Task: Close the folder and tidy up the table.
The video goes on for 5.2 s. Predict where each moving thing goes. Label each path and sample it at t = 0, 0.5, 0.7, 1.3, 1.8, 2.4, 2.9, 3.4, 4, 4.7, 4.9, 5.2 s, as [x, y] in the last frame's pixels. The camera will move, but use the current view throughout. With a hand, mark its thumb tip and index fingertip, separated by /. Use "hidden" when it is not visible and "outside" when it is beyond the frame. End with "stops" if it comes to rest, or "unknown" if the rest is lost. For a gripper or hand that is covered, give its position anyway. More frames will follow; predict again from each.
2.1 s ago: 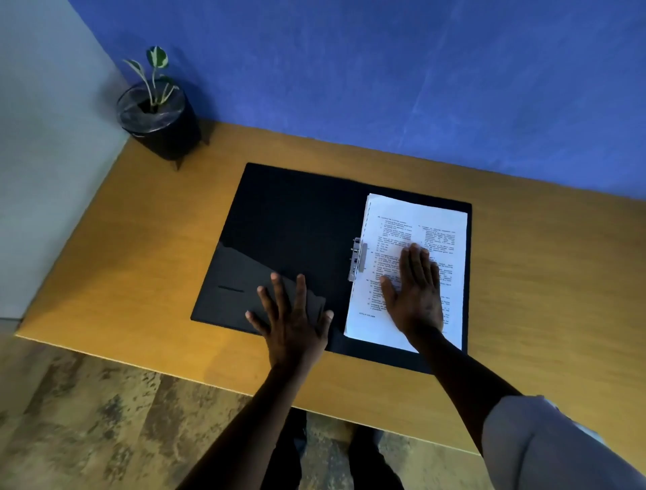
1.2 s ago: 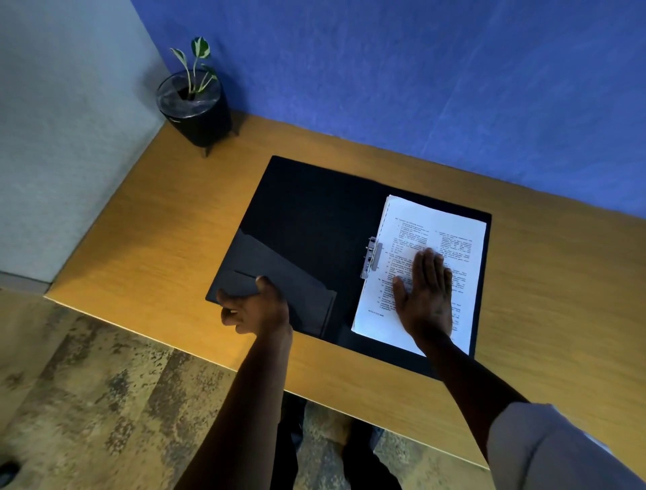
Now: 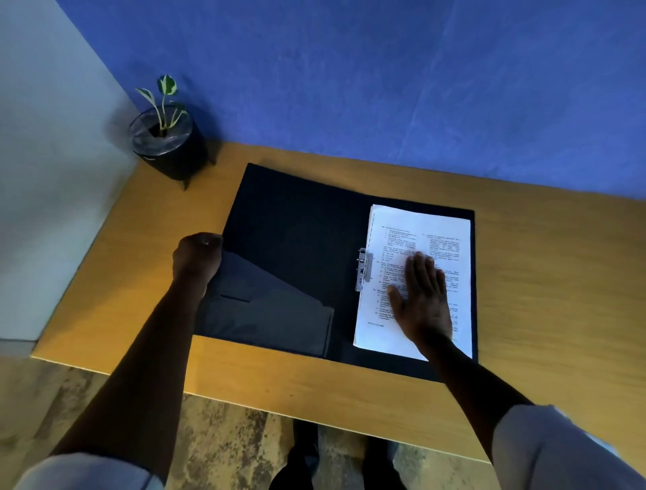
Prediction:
black folder with white spine: [343, 273] [343, 271] [349, 271] [426, 291] [435, 287] [427, 285] [413, 289] stops
left hand: [217, 236]/[219, 238] [244, 192]/[246, 186] [263, 185]/[265, 174] [408, 181]/[410, 177] [513, 281]/[506, 238] [506, 314]/[501, 285] [476, 321]/[491, 295] [470, 320]/[488, 290] [458, 318]/[473, 284] [391, 305]/[380, 264] [386, 305]/[363, 264] [381, 302]/[360, 260]
right hand: [394, 286]/[415, 259] [393, 287]/[415, 259] [395, 286]/[415, 258] [439, 299]/[461, 268] [480, 307]/[492, 273] [492, 308]/[506, 275] [496, 300]/[510, 274] [495, 299]/[512, 274] [480, 302]/[503, 277] [438, 327]/[487, 289] stops

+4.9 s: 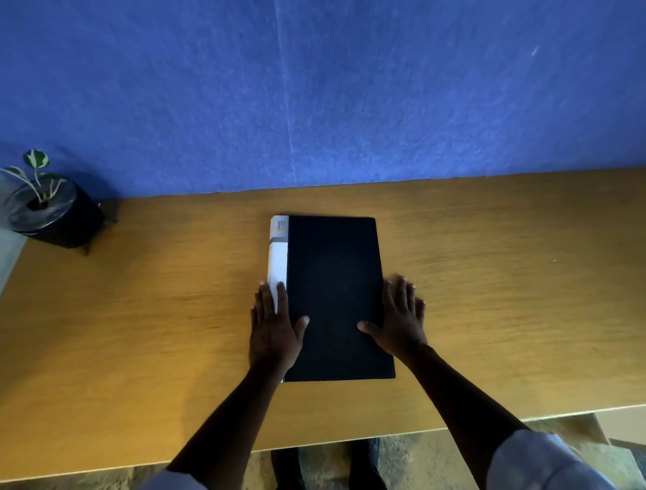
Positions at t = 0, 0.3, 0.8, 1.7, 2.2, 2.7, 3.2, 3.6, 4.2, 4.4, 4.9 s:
black folder with white spine: [329, 296] [329, 296] [328, 298] [306, 297] [245, 290] [226, 274] [224, 265] [224, 262] stops
left hand: [306, 316]/[276, 283] [302, 313]/[274, 280] [285, 297]/[267, 283] [255, 301]/[248, 285] [192, 294]/[184, 279] [180, 280]/[176, 270] [183, 264]/[164, 256] [184, 263]/[163, 253] [185, 268]/[162, 252] [211, 279]/[191, 251] [220, 290]/[205, 263]
right hand: [358, 321]/[390, 278] [359, 320]/[390, 278] [360, 320]/[389, 279] [344, 294]/[364, 272] [283, 285]/[298, 259] [264, 271]/[279, 249] [259, 265]/[282, 236] [258, 262]/[280, 232] [257, 260]/[280, 235] [250, 271]/[271, 246] [244, 283]/[265, 256]

